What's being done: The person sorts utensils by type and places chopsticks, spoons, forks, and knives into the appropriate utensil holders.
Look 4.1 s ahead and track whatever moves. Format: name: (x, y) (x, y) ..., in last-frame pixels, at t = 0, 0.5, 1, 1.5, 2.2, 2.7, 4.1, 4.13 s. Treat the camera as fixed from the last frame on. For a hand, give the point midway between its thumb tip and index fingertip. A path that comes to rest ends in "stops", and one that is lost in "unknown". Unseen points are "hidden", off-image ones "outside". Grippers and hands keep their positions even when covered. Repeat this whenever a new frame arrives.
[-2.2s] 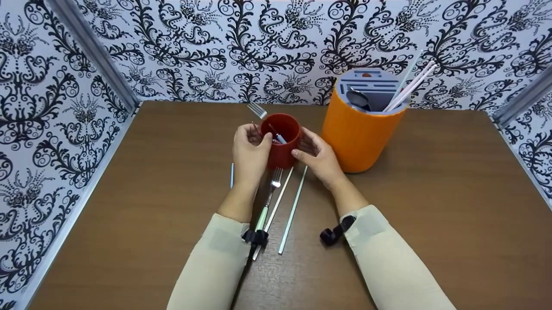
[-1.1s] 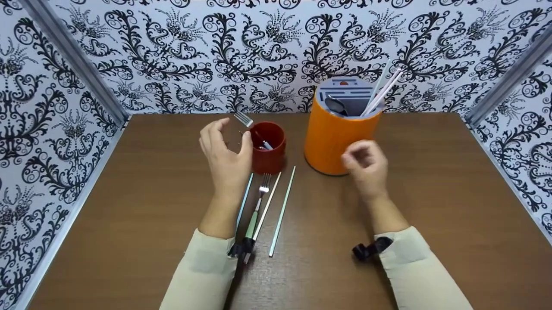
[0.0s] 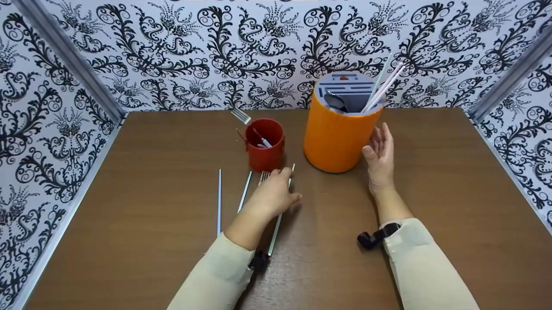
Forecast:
pale green chopstick: (280, 217) (284, 209) (285, 211) (292, 202) (309, 170) (325, 118) (379, 50) (379, 50)
left hand: (298, 187) (287, 205) (287, 212) (293, 204) (312, 175) (328, 129) (375, 67) (376, 68)
right hand: (377, 136) (368, 135) (363, 136) stops

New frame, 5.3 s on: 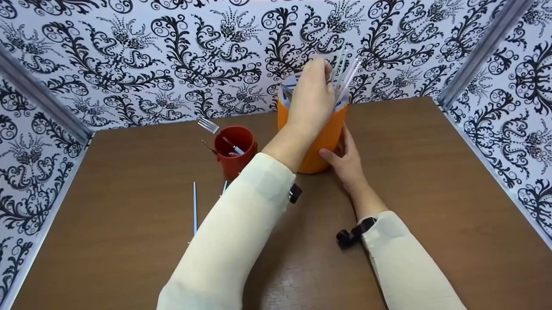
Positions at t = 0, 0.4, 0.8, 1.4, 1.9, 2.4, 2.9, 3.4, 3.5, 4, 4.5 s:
left hand: (331, 81) (331, 82) (332, 85) (323, 110) (301, 143) (274, 167) (264, 178) (260, 194) (260, 197) (253, 206) (250, 216)

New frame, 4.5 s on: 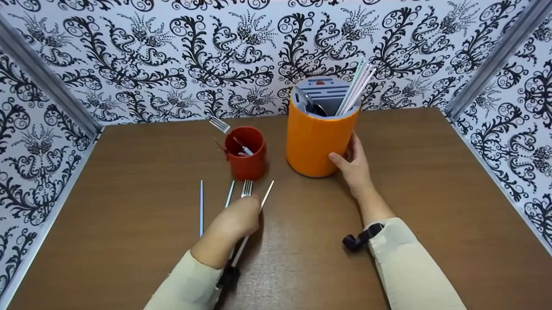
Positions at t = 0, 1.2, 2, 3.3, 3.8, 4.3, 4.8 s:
white chopstick: (253, 223) (257, 226) (272, 217) (295, 143) (285, 88) (311, 66) (334, 69)
left hand: (256, 217) (260, 232) (275, 218) (299, 149) (296, 97) (319, 77) (335, 83)

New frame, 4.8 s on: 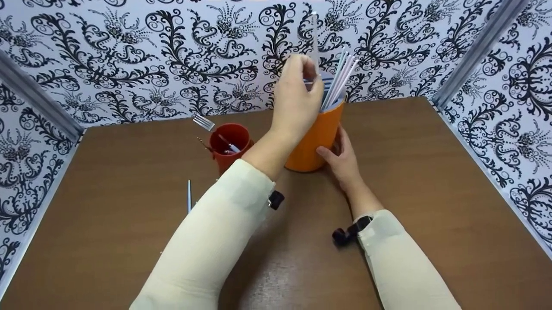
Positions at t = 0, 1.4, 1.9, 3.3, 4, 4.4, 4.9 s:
white chopstick: (316, 62) (335, 80) hidden hidden hidden hidden hidden
left hand: (318, 76) (324, 88) (328, 87) (269, 160) (247, 175) (242, 190) (234, 201)
right hand: (330, 135) (329, 136) (328, 134) (329, 135) (332, 133) (353, 130) (335, 141)

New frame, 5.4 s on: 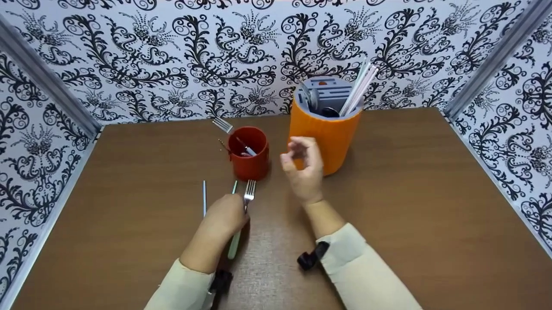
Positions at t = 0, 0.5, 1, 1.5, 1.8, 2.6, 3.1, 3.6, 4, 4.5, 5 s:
green-handled fork: (242, 217) (242, 217) (241, 219) (243, 223) (241, 224) (249, 214) (259, 178) (249, 143) (233, 142) (243, 148) (244, 150)
left hand: (244, 217) (244, 217) (242, 221) (242, 229) (241, 228) (254, 209) (261, 180) (251, 142) (237, 141) (247, 147) (246, 150)
right hand: (289, 150) (272, 153) (266, 151) (263, 153) (263, 156) stops

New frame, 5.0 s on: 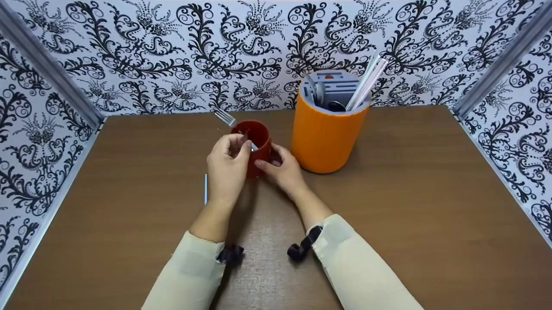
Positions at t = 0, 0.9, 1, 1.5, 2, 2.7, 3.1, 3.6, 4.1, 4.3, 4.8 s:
green-handled fork: (247, 143) (242, 154) stops
light blue chopstick: (225, 225) (225, 225) (225, 225) (225, 225) (225, 225) (225, 225) (225, 227) (231, 228) (243, 227) (250, 228) (264, 213)
left hand: (249, 143) (244, 154) (244, 155) (243, 167) (249, 176) (240, 195) (233, 202) (235, 210) (247, 214) (255, 212) (266, 199)
right hand: (264, 154) (263, 155) (263, 155) (266, 156) (296, 155) (371, 138) (361, 137) (351, 137) stops

